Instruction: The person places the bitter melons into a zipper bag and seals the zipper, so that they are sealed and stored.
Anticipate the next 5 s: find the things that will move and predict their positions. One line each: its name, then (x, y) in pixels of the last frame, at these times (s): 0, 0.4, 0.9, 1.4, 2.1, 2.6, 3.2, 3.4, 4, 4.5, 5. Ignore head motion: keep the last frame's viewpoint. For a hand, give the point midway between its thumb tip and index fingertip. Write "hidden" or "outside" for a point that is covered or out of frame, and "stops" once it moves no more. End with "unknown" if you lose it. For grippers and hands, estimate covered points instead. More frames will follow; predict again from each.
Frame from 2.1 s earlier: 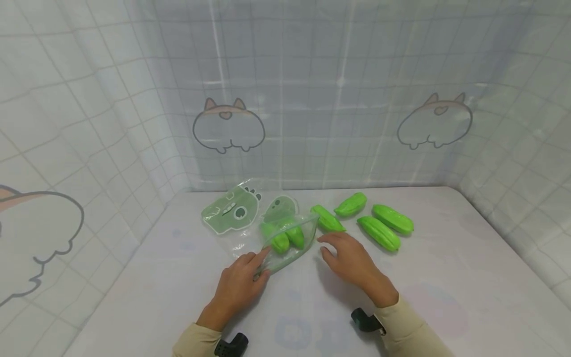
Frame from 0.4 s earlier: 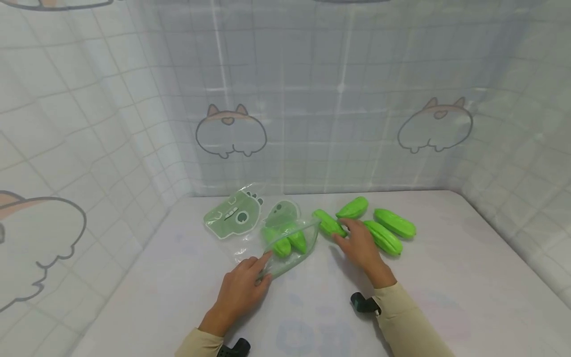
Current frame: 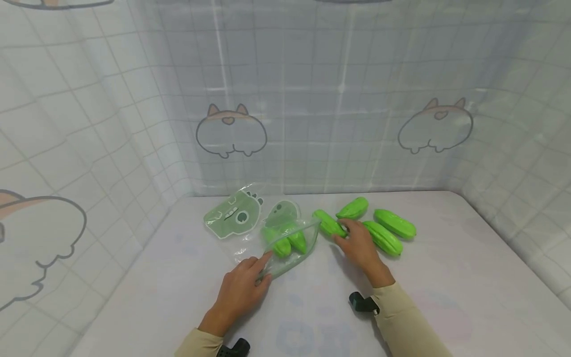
green bitter melon: (329, 224) (329, 224) (329, 224) (330, 224) (334, 224) (338, 219) (342, 224) (342, 226) (343, 227) (344, 231) (349, 231)
right hand: (329, 230) (330, 230) (330, 230) (331, 230) (334, 227) (339, 222) (344, 227) (343, 229) (343, 232) (346, 235) (351, 234)

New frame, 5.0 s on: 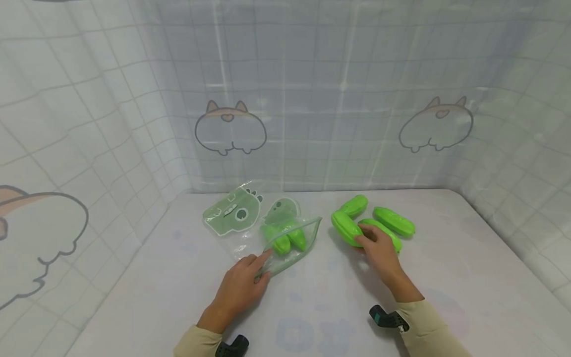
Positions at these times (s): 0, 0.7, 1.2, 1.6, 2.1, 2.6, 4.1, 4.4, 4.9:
green bitter melon: (348, 229) (344, 228) (341, 229) (341, 228) (342, 227) (341, 229) (334, 240) (329, 247) (316, 254)
right hand: (350, 232) (345, 231) (343, 231) (342, 231) (343, 230) (343, 231) (337, 241) (330, 247) (317, 254)

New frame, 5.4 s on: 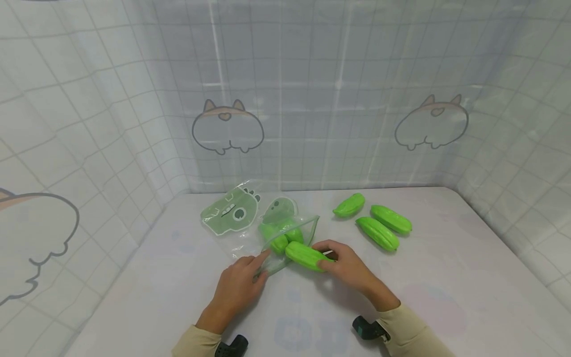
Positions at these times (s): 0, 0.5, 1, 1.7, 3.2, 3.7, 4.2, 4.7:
green bitter melon: (309, 257) (306, 257) (303, 256) (296, 256) (289, 254) (286, 252) stops
right hand: (307, 258) (305, 257) (301, 258) (297, 261) (293, 263) (293, 263) (290, 266) (287, 267)

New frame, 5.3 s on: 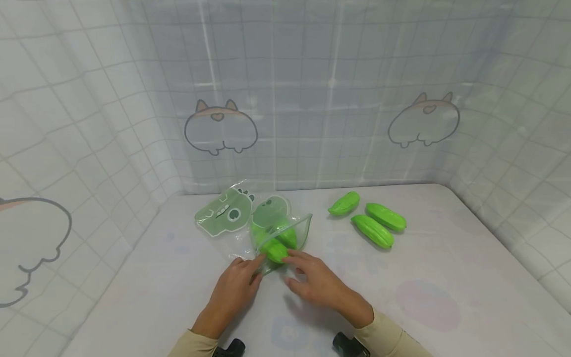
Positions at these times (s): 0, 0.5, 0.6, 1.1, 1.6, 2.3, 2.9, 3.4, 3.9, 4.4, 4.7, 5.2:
right hand: (276, 272) (272, 270) (271, 270) (267, 268) (280, 262) (313, 242) (343, 228) (364, 220) (385, 218) (386, 224) (385, 226) (382, 229)

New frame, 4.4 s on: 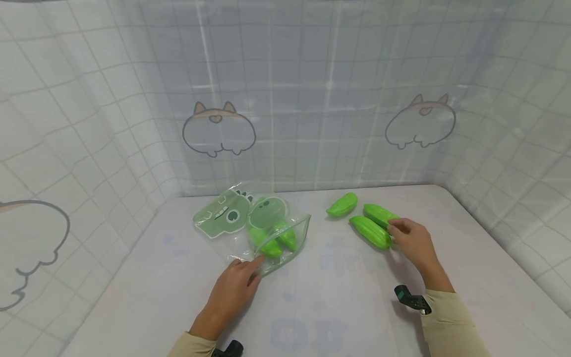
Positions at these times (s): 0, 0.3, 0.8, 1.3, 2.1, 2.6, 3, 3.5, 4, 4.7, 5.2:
green bitter melon: (370, 232) (372, 231) (370, 231) (370, 231) (368, 232) (361, 231) (354, 232) (345, 237) (339, 236) (335, 237) (333, 239)
right hand: (384, 225) (383, 226) (380, 229) (377, 232) (372, 234) (365, 231) (359, 232) (349, 236) (344, 235) (339, 238) (335, 239)

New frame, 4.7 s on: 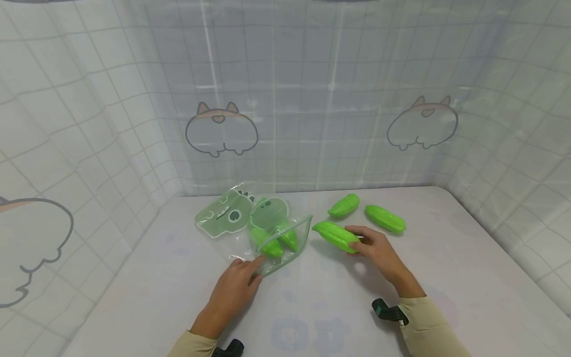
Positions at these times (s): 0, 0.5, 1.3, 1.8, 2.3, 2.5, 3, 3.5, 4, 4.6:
green bitter melon: (337, 237) (334, 239) (322, 244) (314, 249) (309, 254) (307, 255) (302, 258) (298, 256) (294, 254) (292, 252)
right hand: (340, 238) (337, 240) (323, 246) (317, 251) (312, 255) (311, 255) (303, 258) (299, 258) stops

